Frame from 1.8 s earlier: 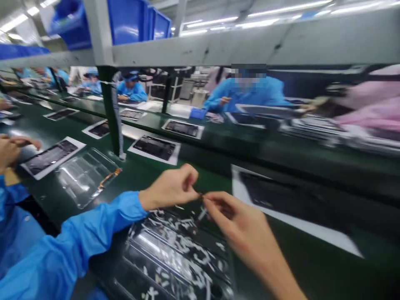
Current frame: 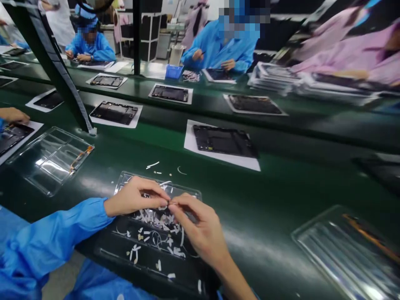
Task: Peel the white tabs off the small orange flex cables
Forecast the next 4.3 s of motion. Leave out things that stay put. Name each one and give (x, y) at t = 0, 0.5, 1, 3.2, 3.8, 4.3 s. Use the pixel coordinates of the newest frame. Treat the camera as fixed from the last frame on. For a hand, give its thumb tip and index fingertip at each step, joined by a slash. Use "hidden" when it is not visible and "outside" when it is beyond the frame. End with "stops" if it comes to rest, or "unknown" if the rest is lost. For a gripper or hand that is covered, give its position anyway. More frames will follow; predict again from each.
left hand: (168, 204)/(170, 201) (168, 195)/(169, 194) (167, 196)/(171, 193) (159, 188)/(161, 188) (160, 184)/(165, 181) (167, 196)/(167, 194)
right hand: (171, 205)/(169, 210) (175, 202)/(172, 207) (175, 201)/(169, 203) (174, 205)/(172, 208) (173, 201)/(169, 196) (172, 201)/(165, 207)

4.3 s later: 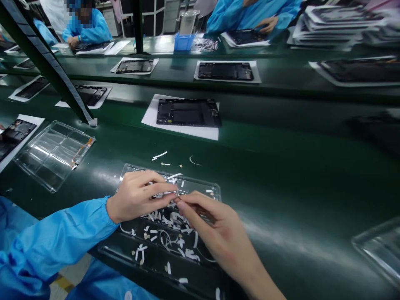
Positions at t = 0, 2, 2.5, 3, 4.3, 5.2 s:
small orange flex cable: (177, 196) (165, 201) (175, 194) (176, 192) (211, 179) (175, 195)
right hand: (177, 199)/(169, 205) (165, 209)/(162, 205) (176, 199)/(174, 199) (179, 197)/(170, 196) (210, 193)/(221, 159) (186, 201)/(177, 190)

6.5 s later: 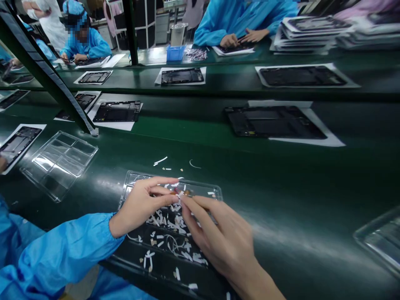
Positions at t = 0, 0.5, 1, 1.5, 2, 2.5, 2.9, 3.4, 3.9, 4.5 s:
small orange flex cable: (181, 193) (183, 196) (124, 169) (114, 169) hidden hidden hidden hidden hidden hidden
bunch of orange flex cables with white tabs: outside outside outside outside outside outside outside outside outside (201, 161)
left hand: (181, 196)/(179, 179) (177, 203)/(183, 176) (106, 178)/(113, 169) (86, 172)/(89, 150) unknown
right hand: (187, 202)/(183, 197) (187, 200)/(185, 198) (183, 205)/(196, 213) (183, 210)/(192, 211) (199, 193)/(199, 198) (296, 258)/(274, 243) outside outside outside (238, 174)/(244, 192)

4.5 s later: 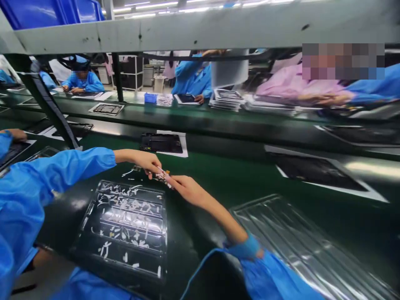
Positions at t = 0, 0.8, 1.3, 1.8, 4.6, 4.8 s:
bunch of orange flex cables with white tabs: (157, 174) (141, 169) stops
clear plastic tray: (295, 246) (295, 246) outside hidden hidden hidden
left hand: (164, 176)/(159, 179) (137, 162)/(137, 160) (152, 167)/(152, 166) (129, 164)/(130, 162) (124, 197)/(128, 195) (122, 194)/(127, 197)
right hand: (167, 178)/(174, 191) (233, 213)/(238, 209) outside unknown

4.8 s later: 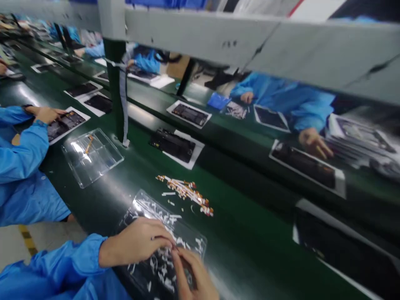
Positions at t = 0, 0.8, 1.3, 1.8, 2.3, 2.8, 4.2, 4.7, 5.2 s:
small orange flex cable: (174, 247) (168, 242) (167, 246) (174, 242) (173, 242) (176, 249) (201, 276) (189, 263) (189, 261)
left hand: (171, 240)/(175, 245) (164, 237)/(165, 239) (160, 231)/(162, 234) (169, 231)/(175, 232) (169, 240)/(171, 240) (161, 225)/(164, 228) (157, 225)/(161, 227) (187, 269)/(185, 270) (186, 261)/(187, 261)
right hand: (171, 254)/(169, 251) (169, 246)/(163, 244) (170, 249)/(165, 249) (174, 248)/(170, 249) (173, 248)/(169, 245) (180, 254)/(175, 256) (206, 296)/(200, 276) (195, 277)/(187, 246) (194, 270)/(189, 267)

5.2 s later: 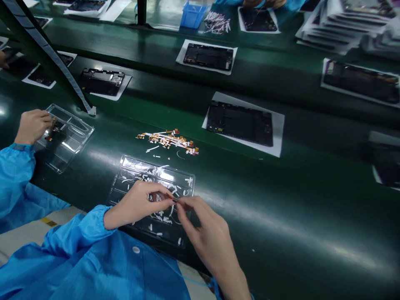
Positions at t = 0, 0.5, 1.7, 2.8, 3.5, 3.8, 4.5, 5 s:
small orange flex cable: (174, 199) (169, 196) (168, 191) (156, 186) (107, 204) (93, 219) (49, 142) (53, 135)
left hand: (172, 201)/(173, 200) (171, 197)/(168, 200) (168, 192)/(171, 202) (160, 189)/(159, 201) (114, 199)/(120, 203) (107, 201)/(112, 208) (52, 145)/(57, 146) (89, 156)/(94, 154)
right hand: (179, 205)/(174, 204) (175, 202)/(171, 205) (170, 200)/(169, 194) (164, 187)/(162, 189) (179, 185)/(176, 184) (173, 164)/(173, 164) (173, 144)/(174, 146) (181, 150)/(177, 148)

